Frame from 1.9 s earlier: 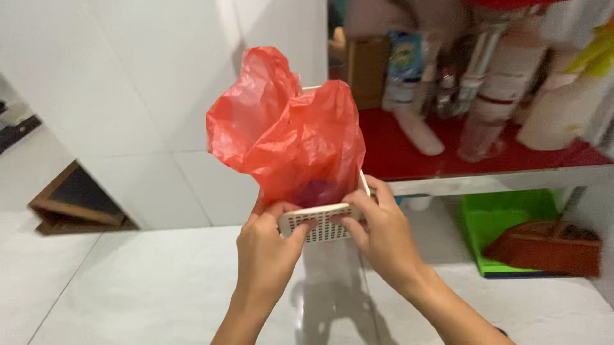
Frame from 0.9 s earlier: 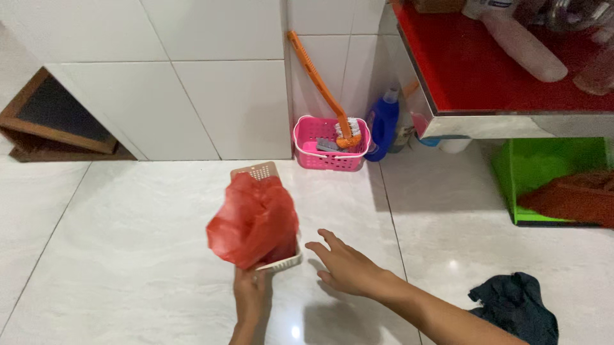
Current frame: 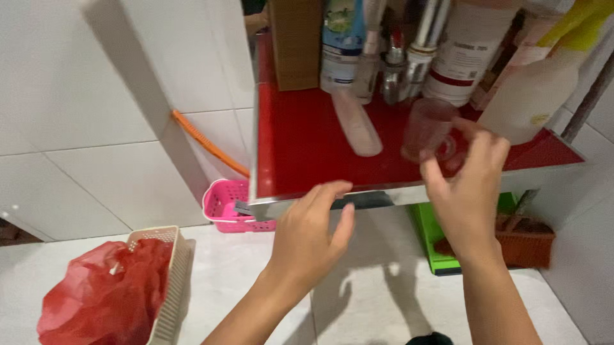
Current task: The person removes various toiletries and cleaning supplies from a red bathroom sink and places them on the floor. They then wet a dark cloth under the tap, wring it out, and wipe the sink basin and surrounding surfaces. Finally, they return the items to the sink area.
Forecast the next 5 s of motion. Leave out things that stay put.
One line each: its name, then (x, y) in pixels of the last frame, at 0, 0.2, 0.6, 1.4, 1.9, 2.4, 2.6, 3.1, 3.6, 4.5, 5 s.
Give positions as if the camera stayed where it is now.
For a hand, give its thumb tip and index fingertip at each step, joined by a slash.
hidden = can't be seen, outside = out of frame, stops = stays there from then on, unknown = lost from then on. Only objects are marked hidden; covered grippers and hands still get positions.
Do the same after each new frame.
translucent toothbrush case: (356, 123) (355, 118) (338, 126) (213, 284) (184, 291) (175, 290) (175, 285) stops
clear glass mug: (428, 130) (424, 137) (415, 130) (232, 277) (214, 292) (206, 294) (200, 292) stops
brown cardboard box: (296, 44) (296, 44) (296, 44) (296, 44) (296, 44) (296, 44) (296, 44) (296, 44) (301, 58) (212, 108) (161, 259)
blue Sunlight soap pouch: (342, 43) (342, 43) (342, 43) (342, 43) (342, 43) (342, 43) (342, 43) (342, 43) (346, 60) (272, 83) (206, 229)
small clear spray bottle: (366, 69) (366, 69) (366, 69) (366, 69) (366, 69) (366, 69) (366, 69) (366, 69) (365, 97) (312, 147) hidden
left hand: (350, 206)/(344, 183) (377, 148)/(350, 132) (355, 152)/(322, 144) (218, 312)/(199, 299) (191, 319)/(170, 309) (186, 319)/(158, 312) (196, 302)/(170, 286) (306, 147)/(291, 121) (313, 59)/(270, 33) (217, 136)/(184, 101) (167, 277)/(140, 258)
right hand: (424, 155)/(453, 131) (437, 151)/(451, 151) (430, 136)/(415, 153) (242, 286)/(244, 293) (225, 302)/(229, 307) (217, 306)/(222, 309) (209, 308)/(220, 287) (352, 128)/(355, 110) (360, 43)/(381, 26) (300, 84)/(297, 73) (228, 219)/(226, 212)

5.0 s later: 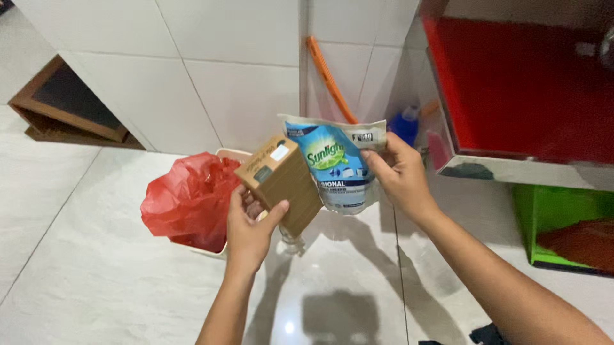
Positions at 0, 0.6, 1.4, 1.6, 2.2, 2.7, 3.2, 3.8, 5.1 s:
brown cardboard box: (281, 185) (203, 288) (207, 281) stops
blue Sunlight soap pouch: (336, 163) (241, 261) (254, 252) stops
small clear spray bottle: hidden hidden outside outside (346, 262) (278, 285) (253, 289) stops
left hand: (284, 204)/(253, 179) (221, 306)/(193, 302) outside outside (352, 278)/(341, 253) (286, 294)/(274, 273) (294, 314)/(274, 318) outside outside
right hand: (364, 156)/(361, 149) (257, 261)/(259, 261) (378, 252)/(382, 262) (420, 261)/(419, 258) (361, 256)/(359, 239) (277, 294)/(276, 264) (287, 299)/(282, 260) outside outside

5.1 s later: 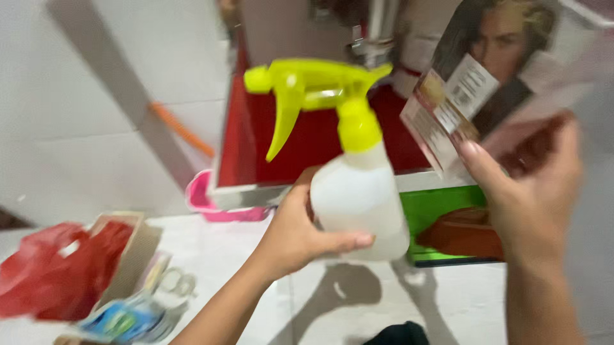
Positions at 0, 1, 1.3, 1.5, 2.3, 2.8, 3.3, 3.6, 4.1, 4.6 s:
spray bottle with yellow-green trigger: (353, 182) outside outside outside hidden hidden hidden hidden hidden hidden
pink hair dye box: (499, 86) outside outside outside hidden hidden hidden hidden hidden hidden
large white alcohol bottle: (417, 53) (417, 53) (417, 53) (417, 53) (417, 53) (424, 63) (401, 104) (387, 92) (377, 94) (202, 255)
small light blue tube: hidden hidden hidden hidden hidden (380, 77) hidden hidden hidden (323, 256)
left hand: (363, 242)/(344, 175) outside outside outside (334, 200)/(342, 181) (370, 147)/(358, 121) (400, 198)/(354, 88) (393, 170)/(359, 109) (390, 171)/(354, 104) (249, 297)/(219, 258)
right hand: (465, 156)/(518, 116) outside outside outside (401, 145)/(406, 128) (402, 85)/(448, 49) (401, 187)/(405, 125) (403, 83)/(423, 55) (397, 76)/(413, 60) (307, 270)/(310, 265)

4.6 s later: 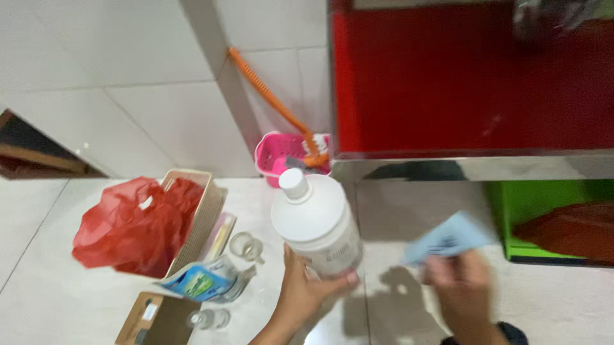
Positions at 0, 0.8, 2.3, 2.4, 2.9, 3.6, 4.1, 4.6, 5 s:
large white alcohol bottle: (317, 225) (269, 205) hidden hidden hidden hidden (273, 204) stops
small light blue tube: (449, 240) (310, 231) hidden hidden hidden hidden hidden (309, 225) (309, 225)
bunch of spray and toiletry bottles: hidden hidden outside outside outside outside outside outside (346, 338)
left hand: (361, 276)/(316, 225) (294, 223)/(253, 219) outside outside outside outside outside outside outside/(321, 275)
right hand: (429, 254)/(431, 248) (308, 236)/(308, 227) outside outside outside outside outside outside (359, 331)/(351, 287)

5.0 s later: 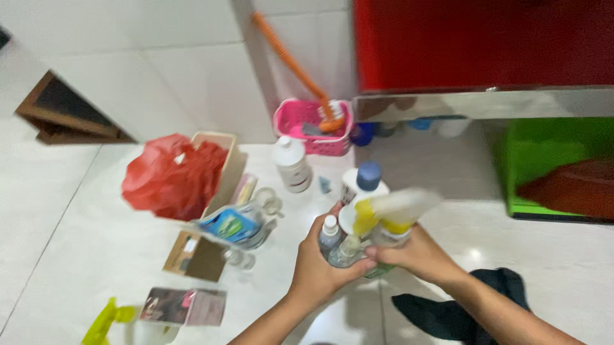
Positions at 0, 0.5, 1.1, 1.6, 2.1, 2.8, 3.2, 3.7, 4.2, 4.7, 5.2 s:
bunch of spray and toiletry bottles: (365, 225) (275, 239) (272, 235) (269, 233) (290, 222) stops
dark green cloth: (470, 307) (470, 307) (470, 307) (470, 307) (470, 307) (526, 208) hidden hidden outside outside outside
left hand: (373, 265)/(340, 206) (298, 272)/(279, 238) (298, 272)/(276, 242) (298, 274)/(265, 248) (322, 311)/(314, 302) outside unknown
right hand: (371, 253)/(365, 222) (293, 271)/(294, 231) (288, 270)/(292, 226) (290, 274)/(297, 221) (429, 307)/(436, 292) outside unknown

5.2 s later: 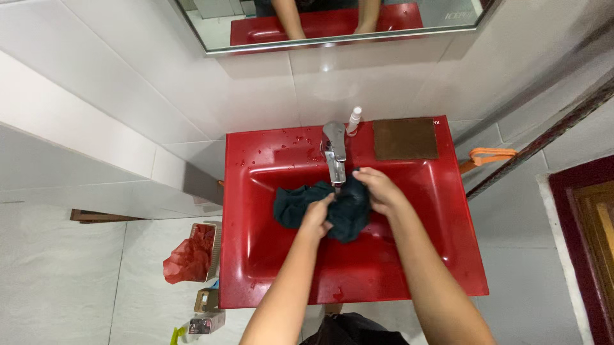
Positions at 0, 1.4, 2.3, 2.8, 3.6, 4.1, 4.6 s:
dark green cloth: (328, 206) (327, 207) (342, 203) (347, 215) (371, 210) (355, 210) (388, 218)
left hand: (333, 192)/(339, 195) (325, 181)/(324, 182) (299, 193)/(339, 188) (339, 195)/(354, 194) (358, 200)/(372, 194) (373, 222)/(367, 227) (381, 212)/(405, 222)
right hand: (354, 171)/(350, 171) (362, 203)/(360, 186) (339, 201)/(338, 191) (356, 260)/(341, 231) (398, 183)/(377, 182) (344, 184)/(352, 192) (432, 183)/(388, 181)

